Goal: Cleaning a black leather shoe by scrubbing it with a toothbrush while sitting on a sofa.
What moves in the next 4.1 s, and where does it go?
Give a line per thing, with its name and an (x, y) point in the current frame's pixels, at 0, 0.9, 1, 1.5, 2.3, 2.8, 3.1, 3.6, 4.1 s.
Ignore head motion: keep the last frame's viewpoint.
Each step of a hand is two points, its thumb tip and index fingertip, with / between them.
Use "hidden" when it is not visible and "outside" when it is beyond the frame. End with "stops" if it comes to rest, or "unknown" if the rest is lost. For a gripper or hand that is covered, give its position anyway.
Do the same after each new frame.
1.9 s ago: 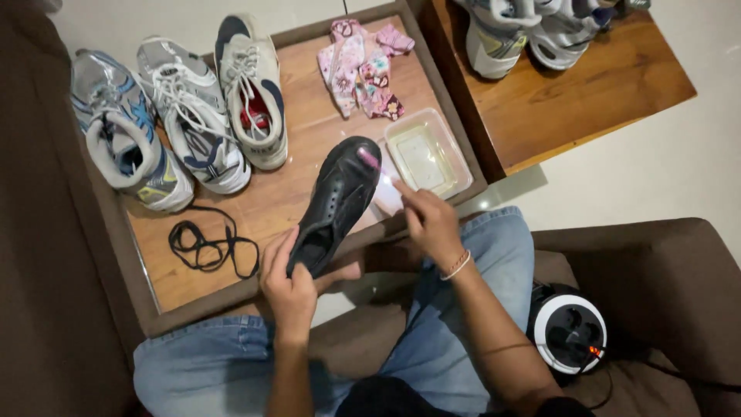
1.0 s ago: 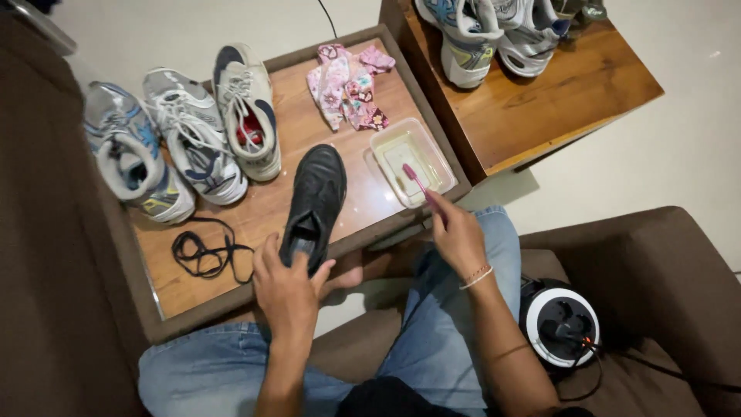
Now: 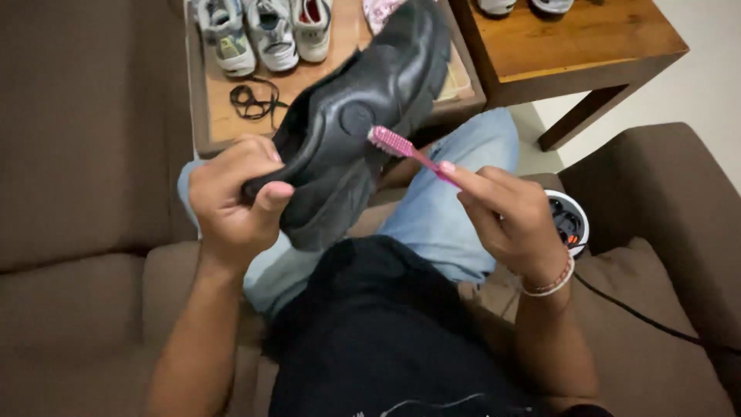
black leather shoe: (353, 122) (367, 211) (368, 217) (377, 245) (391, 232) (385, 232) (384, 232) (384, 235) (380, 230)
pink toothbrush: (433, 166) (444, 217) (453, 197) (418, 260) (487, 185) (450, 247) (449, 245) (451, 211) (439, 252)
left hand: (291, 185)/(291, 184) (300, 327)/(311, 291) (308, 333)/(318, 297) (318, 334)/(325, 320) (319, 332)/(320, 322) (318, 332)/(316, 321) (321, 330)/(321, 320) (310, 337)/(318, 320) (319, 335)/(325, 317)
right hand: (463, 189)/(440, 164) (483, 225)/(451, 219) (489, 215)/(464, 201) (449, 270)/(426, 259) (510, 207)/(502, 192) (484, 247)/(462, 242) (481, 248)/(461, 240) (476, 222)/(466, 213) (472, 253)/(450, 252)

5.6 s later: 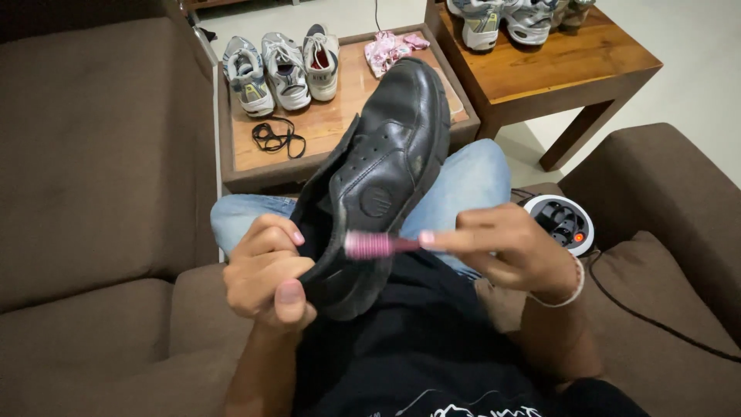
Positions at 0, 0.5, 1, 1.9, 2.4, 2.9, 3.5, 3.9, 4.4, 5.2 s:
black leather shoe: (373, 188) (377, 191) (383, 194) (394, 180) (403, 175) (436, 186) (469, 143) (425, 158) (363, 159) (344, 158)
pink toothbrush: (415, 243) (484, 143) (486, 149) (481, 136) (481, 147) (521, 102) (616, 100) (547, 113) (457, 122) (432, 125)
left hand: (295, 287)/(315, 278) (298, 289)/(315, 284) (310, 292)/(321, 290) (376, 308)/(363, 291) (393, 311)/(371, 291) (415, 320)/(393, 299) (404, 222)/(358, 179) (349, 205)/(345, 158) (294, 193)/(284, 164) (271, 205)/(265, 193)
right hand: (456, 237)/(423, 238) (508, 169)/(491, 146) (510, 173)/(495, 154) (505, 161)/(494, 138) (505, 168)/(494, 148) (514, 157)/(483, 119) (541, 134)/(549, 105) (488, 149)/(497, 129) (479, 148)/(469, 115) (452, 154)/(438, 129)

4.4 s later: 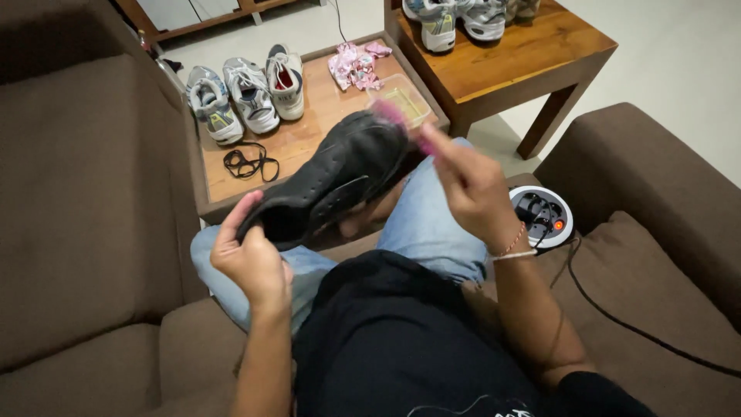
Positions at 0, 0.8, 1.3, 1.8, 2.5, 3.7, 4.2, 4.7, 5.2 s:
black leather shoe: (330, 180) (310, 182) (351, 195) (360, 171) (271, 252) (212, 223) (182, 251) (191, 250) (193, 254)
pink toothbrush: (415, 134) (391, 141) (439, 117) (484, 115) (405, 157) (351, 238) (355, 245) (365, 234) (378, 237)
left hand: (264, 223)/(250, 195) (241, 239)/(231, 229) (281, 232)/(287, 237) (327, 228)/(236, 195) (221, 296)/(214, 200) (145, 246)/(199, 186) (118, 301)/(163, 207) (115, 291)/(167, 222) (124, 287)/(168, 218)
right hand: (440, 157)/(425, 127) (415, 166)/(396, 144) (415, 162)/(420, 136) (445, 141)/(440, 152) (438, 180)/(409, 154) (400, 237)/(363, 233) (401, 244)/(365, 241) (406, 236)/(375, 230) (415, 241)/(389, 232)

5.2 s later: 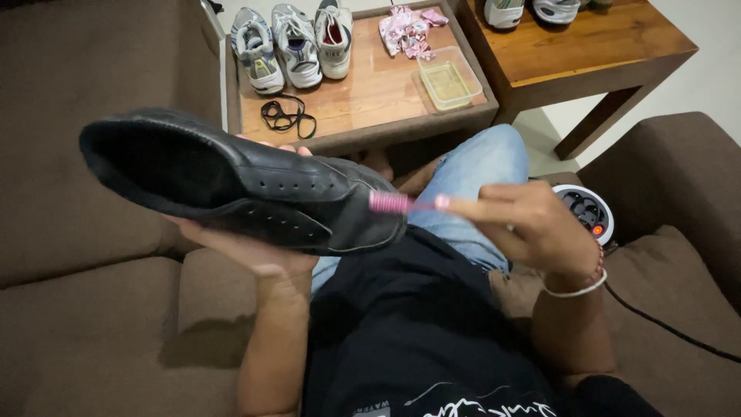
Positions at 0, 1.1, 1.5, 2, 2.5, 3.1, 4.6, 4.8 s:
pink toothbrush: (427, 205) (400, 236) (418, 192) (428, 196) (415, 199) (419, 186) (431, 194) (430, 213)
left hand: (179, 209)/(231, 145) (165, 231)/(229, 163) (173, 223)/(227, 157) (179, 218)/(242, 154) (183, 219)/(230, 145) (181, 229)/(229, 157) stops
right hand: (464, 216)/(442, 201) (448, 234)/(412, 229) (457, 201)/(431, 187) (464, 206)/(445, 192) (452, 212)/(430, 197) (459, 199)/(433, 182) (465, 209)/(447, 193) (467, 219)/(441, 210)

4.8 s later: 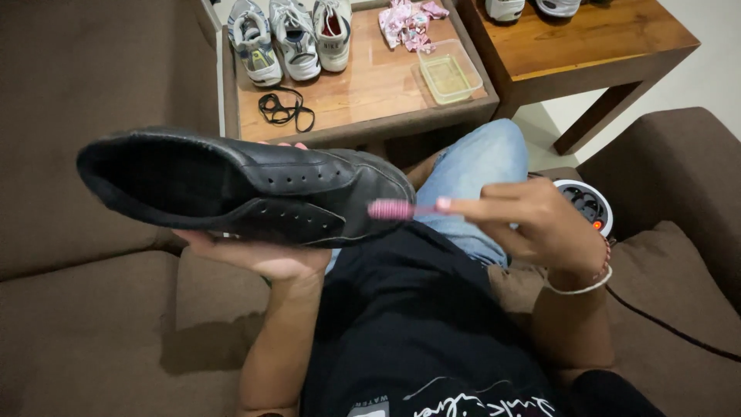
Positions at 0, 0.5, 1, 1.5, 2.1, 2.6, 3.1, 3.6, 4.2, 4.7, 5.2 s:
pink toothbrush: (431, 208) (420, 223) (419, 231) (420, 232) (431, 204) (448, 188) (438, 185) (421, 200) (426, 199) stops
left hand: (179, 227)/(227, 153) (184, 229)/(231, 151) (183, 225)/(240, 154) (187, 226)/(240, 152) (183, 223)/(229, 149) (187, 223)/(237, 150) (186, 227)/(237, 152) (189, 220)/(247, 152) (189, 223)/(245, 155) (192, 222)/(260, 150) (198, 220)/(237, 146)
right hand: (468, 215)/(442, 205) (461, 228)/(438, 218) (462, 231)/(431, 223) (465, 230)/(434, 223) (465, 214)/(443, 200) (483, 200)/(457, 184) (475, 197)/(451, 180) (457, 211)/(435, 195) (462, 211)/(438, 195) (468, 201)/(442, 186) (467, 201)/(432, 191)

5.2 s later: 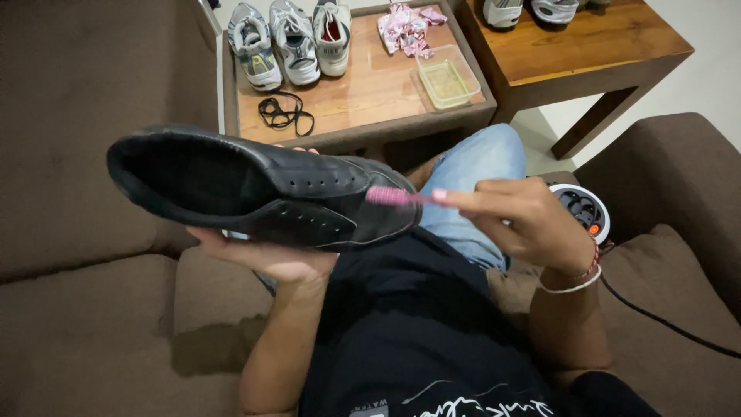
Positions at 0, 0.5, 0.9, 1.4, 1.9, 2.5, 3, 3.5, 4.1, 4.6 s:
pink toothbrush: (427, 198) (422, 197) (415, 212) (428, 205) (428, 197) (430, 193) (428, 189) (424, 192) (428, 218) (429, 221)
left hand: (200, 222)/(239, 149) (198, 226)/(217, 158) (196, 226)/(213, 162) (194, 225)/(214, 155) (198, 227)/(217, 157) (196, 220)/(222, 148) (197, 223)/(224, 155) (199, 223)/(230, 155) stops
right hand: (466, 204)/(432, 194) (463, 203)/(428, 191) (459, 215)/(421, 207) (471, 210)/(435, 200) (468, 205)/(434, 194) (469, 196)/(435, 187) (466, 195)/(434, 185) (464, 196)/(430, 187) (466, 216)/(434, 212) (468, 219)/(435, 215)

